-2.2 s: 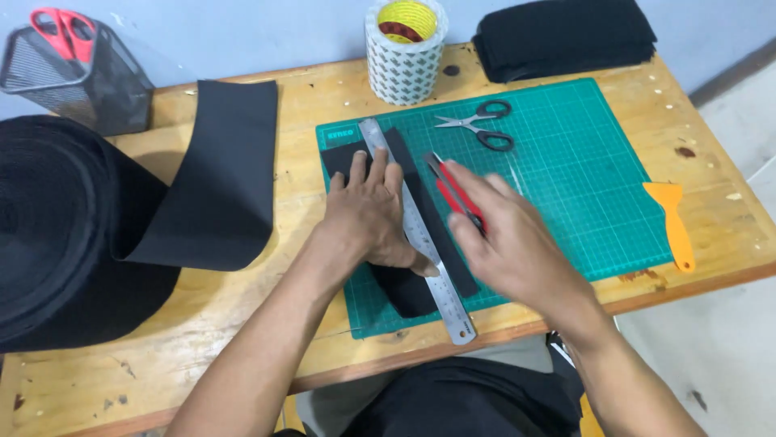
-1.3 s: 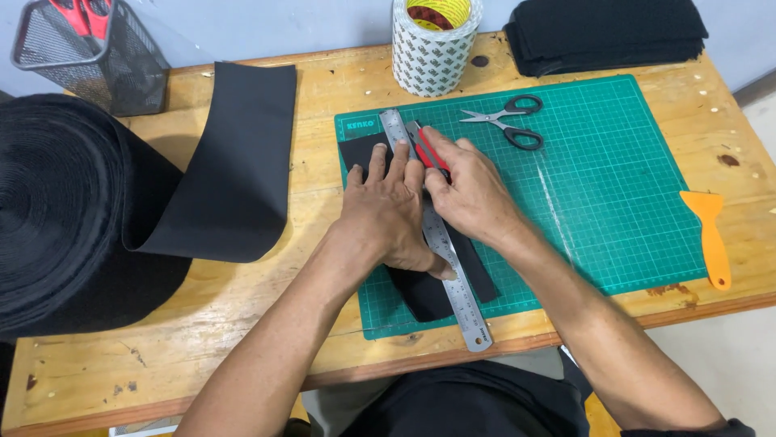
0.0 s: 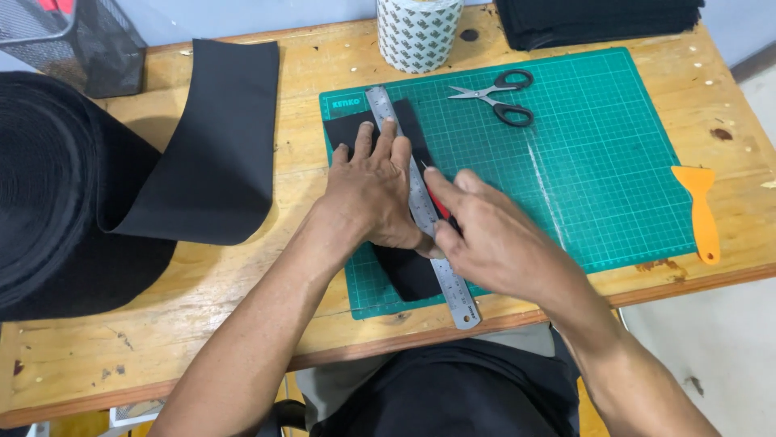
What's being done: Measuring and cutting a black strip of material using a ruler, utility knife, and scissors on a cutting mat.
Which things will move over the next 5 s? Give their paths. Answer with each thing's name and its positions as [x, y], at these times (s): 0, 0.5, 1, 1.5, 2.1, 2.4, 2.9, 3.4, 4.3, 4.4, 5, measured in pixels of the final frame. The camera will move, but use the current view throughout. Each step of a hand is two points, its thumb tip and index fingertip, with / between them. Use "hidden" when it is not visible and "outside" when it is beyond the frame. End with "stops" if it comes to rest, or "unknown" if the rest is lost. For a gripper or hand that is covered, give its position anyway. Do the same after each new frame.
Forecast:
black rectangular piece of material: [396, 259] [396, 259] [396, 259] [396, 259] [396, 259] [390, 210] [382, 189] [368, 127] [324, 57] [315, 56] [302, 52]
steel ruler: [423, 209] [425, 210] [429, 212] [429, 207] [429, 205] [427, 205] [447, 183] [452, 176] stops
red utility knife: [439, 206] [503, 175] [563, 146] [592, 148] stops
black-handled scissors: [495, 96] [495, 96] [495, 96] [495, 96] [495, 96] [495, 96] [495, 96] [495, 96] [492, 95] [497, 96] [504, 56]
left hand: [425, 254]/[398, 158] [443, 262]/[406, 133] [444, 260]/[402, 136] [445, 259]/[397, 151] [452, 250]/[392, 157] [391, 197]/[337, 112] [356, 152]/[313, 107] [342, 95]/[325, 79] [353, 83]/[327, 43] [346, 80]/[322, 45] [332, 71]/[308, 42]
right hand: [442, 223]/[426, 175] [485, 322]/[459, 261] [551, 199]/[552, 139] [478, 214]/[487, 177] [465, 172]/[470, 152] [429, 190]/[413, 167] [428, 188]/[419, 158] [410, 126]/[403, 124] [503, 111]/[508, 78] [504, 115]/[519, 90] [501, 94]/[536, 55]

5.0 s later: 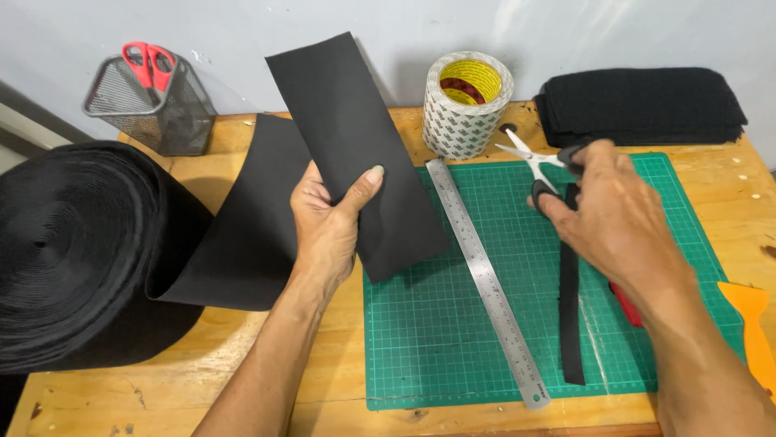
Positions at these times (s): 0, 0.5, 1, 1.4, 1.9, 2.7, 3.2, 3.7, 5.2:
black rectangular piece of material: [355, 158] [384, 180] [386, 183] [387, 180] [385, 184] [386, 184] [387, 183] [382, 181] [357, 136]
narrow black strip: [569, 284] [569, 284] [617, 312] outside [719, 283] [657, 181] hidden hidden hidden
black-handled scissors: [542, 164] [508, 226] [509, 228] [509, 228] [509, 228] [509, 228] [509, 228] [509, 228] [515, 218]
orange plastic scraper: [753, 328] [753, 328] [753, 328] [753, 328] [705, 291] [643, 217] stops
left hand: [380, 173]/[360, 142] [401, 182]/[380, 172] [407, 186]/[387, 175] [404, 192]/[388, 174] [402, 194]/[386, 171] [402, 195]/[386, 170] [409, 188]/[389, 175] [402, 185]/[381, 173] [405, 192]/[365, 147]
right hand: [537, 198]/[573, 165] [530, 256]/[542, 230] [563, 268]/[573, 239] outside [731, 299]/[741, 305] [663, 191]/[666, 193] unknown

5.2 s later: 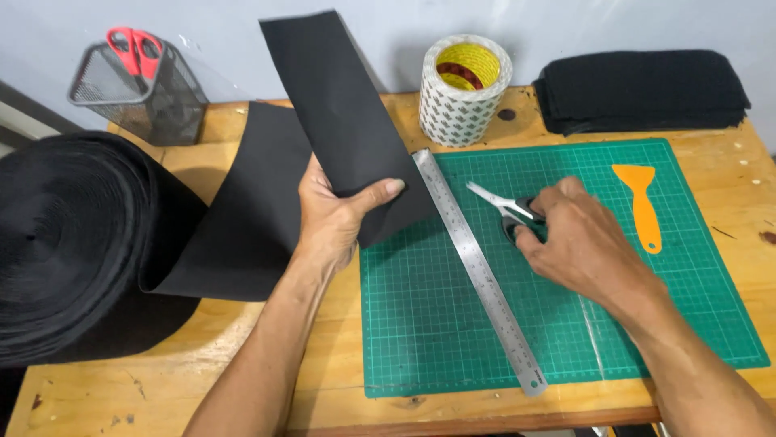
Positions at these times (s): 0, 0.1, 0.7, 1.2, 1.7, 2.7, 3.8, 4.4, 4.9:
black rectangular piece of material: [349, 129] [346, 130] [346, 112] [290, 126] [362, 193] [269, 175] [273, 173] [276, 174] [284, 176]
black-handled scissors: [512, 210] [501, 202] [450, 186] [461, 183] [517, 141] [440, 215] [440, 215] [441, 214] [446, 208]
left hand: [399, 186]/[358, 139] [400, 185]/[362, 149] [416, 193]/[386, 158] [398, 168]/[365, 154] [467, 218]/[453, 247] [395, 168]/[362, 150] [397, 169]/[365, 152] [402, 173]/[370, 156] [411, 182]/[384, 172]
right hand: [517, 229]/[534, 215] [497, 235]/[519, 213] [433, 206]/[455, 183] [436, 207]/[458, 187] [492, 168]/[527, 140] [435, 236]/[437, 255] [433, 234]/[443, 260] [433, 237]/[445, 258] [438, 229]/[444, 253]

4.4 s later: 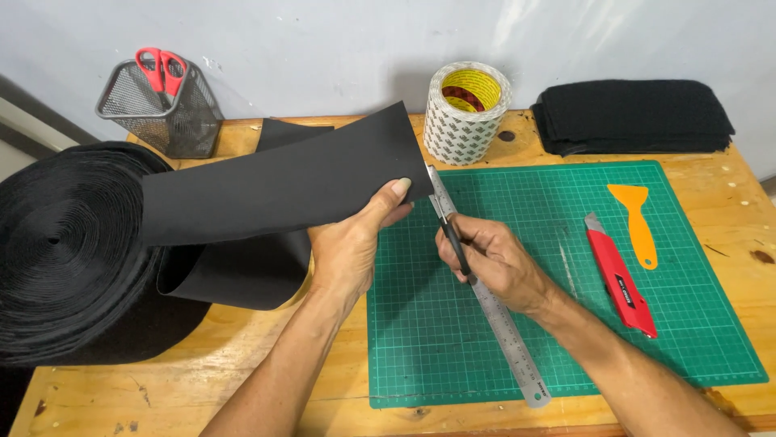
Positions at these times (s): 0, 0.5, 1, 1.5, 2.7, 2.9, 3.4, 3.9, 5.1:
black rectangular piece of material: [291, 182] [300, 184] [304, 185] [311, 186] [326, 193] [325, 193] [332, 195] [332, 193] [318, 122]
black-handled scissors: [447, 223] [452, 218] [455, 214] [460, 215] [469, 210] [470, 208] [474, 204] [482, 193] [455, 233]
left hand: [411, 184]/[380, 168] [419, 192]/[393, 183] [428, 198]/[401, 194] [437, 195]/[410, 197] [446, 212]/[422, 199] [445, 208]/[423, 198] [451, 216]/[427, 203] [451, 218]/[429, 206] [385, 185]/[361, 159]
right hand: [440, 245]/[450, 267] [444, 238]/[449, 262] [447, 235]/[452, 258] [450, 233]/[456, 256] [453, 224]/[460, 245] [458, 220]/[457, 239] [461, 218]/[462, 237] [477, 201]/[479, 230] [447, 249]/[463, 266]

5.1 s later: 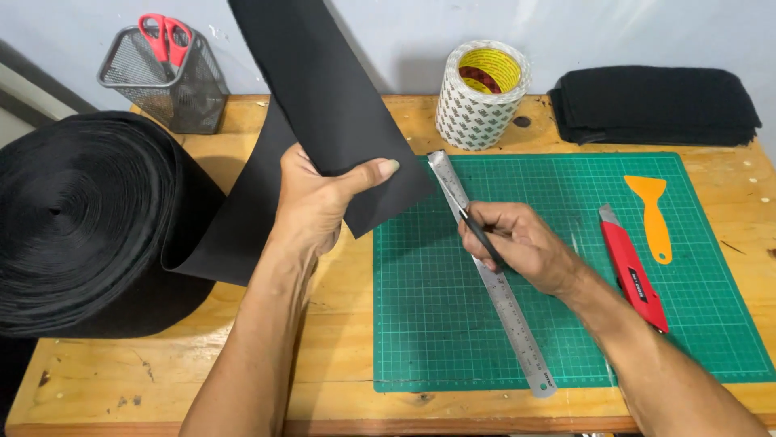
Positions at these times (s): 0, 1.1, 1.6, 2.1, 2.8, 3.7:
black rectangular piece of material: [330, 97] [337, 108] [340, 109] [325, 99] stops

